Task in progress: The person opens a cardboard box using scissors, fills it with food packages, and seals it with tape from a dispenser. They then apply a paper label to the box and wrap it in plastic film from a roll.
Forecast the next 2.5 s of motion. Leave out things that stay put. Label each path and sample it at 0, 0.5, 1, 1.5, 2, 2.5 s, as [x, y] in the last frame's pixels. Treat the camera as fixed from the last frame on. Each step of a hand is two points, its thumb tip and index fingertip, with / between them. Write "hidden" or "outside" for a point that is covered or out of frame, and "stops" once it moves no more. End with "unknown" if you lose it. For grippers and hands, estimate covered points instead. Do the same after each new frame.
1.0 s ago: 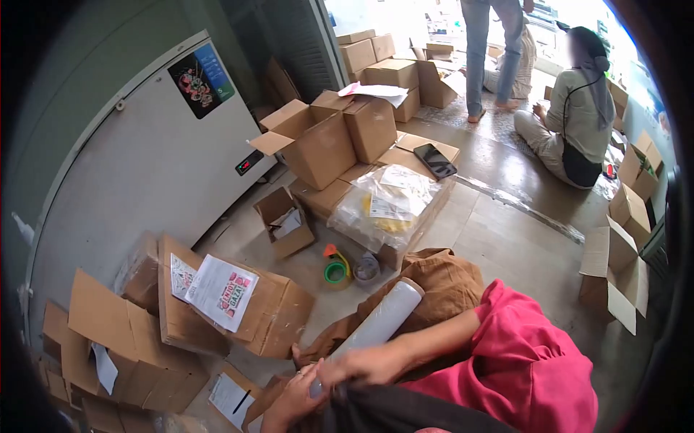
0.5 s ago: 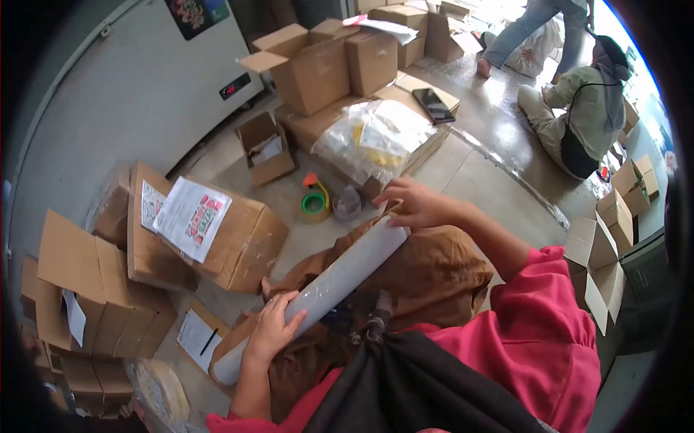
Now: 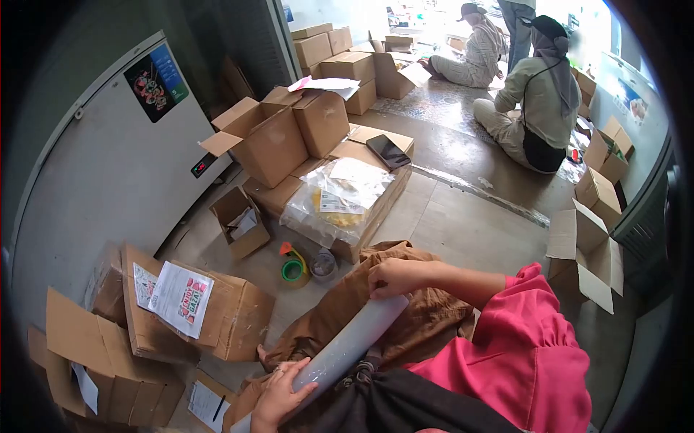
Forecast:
roll of clear plastic film: [329, 362] [332, 363] [327, 366] [314, 375] [314, 369] [317, 356]
left hand: [317, 385]/[307, 360] [342, 355]/[333, 332] [340, 348]/[333, 334] [330, 347]/[328, 341] [323, 343]/[323, 339] [305, 357]/[304, 354]
right hand: [375, 296]/[375, 295] [376, 303]/[375, 296] [370, 304]/[368, 299] [301, 341]/[304, 331] [345, 324]/[332, 305] [364, 292]/[359, 288]

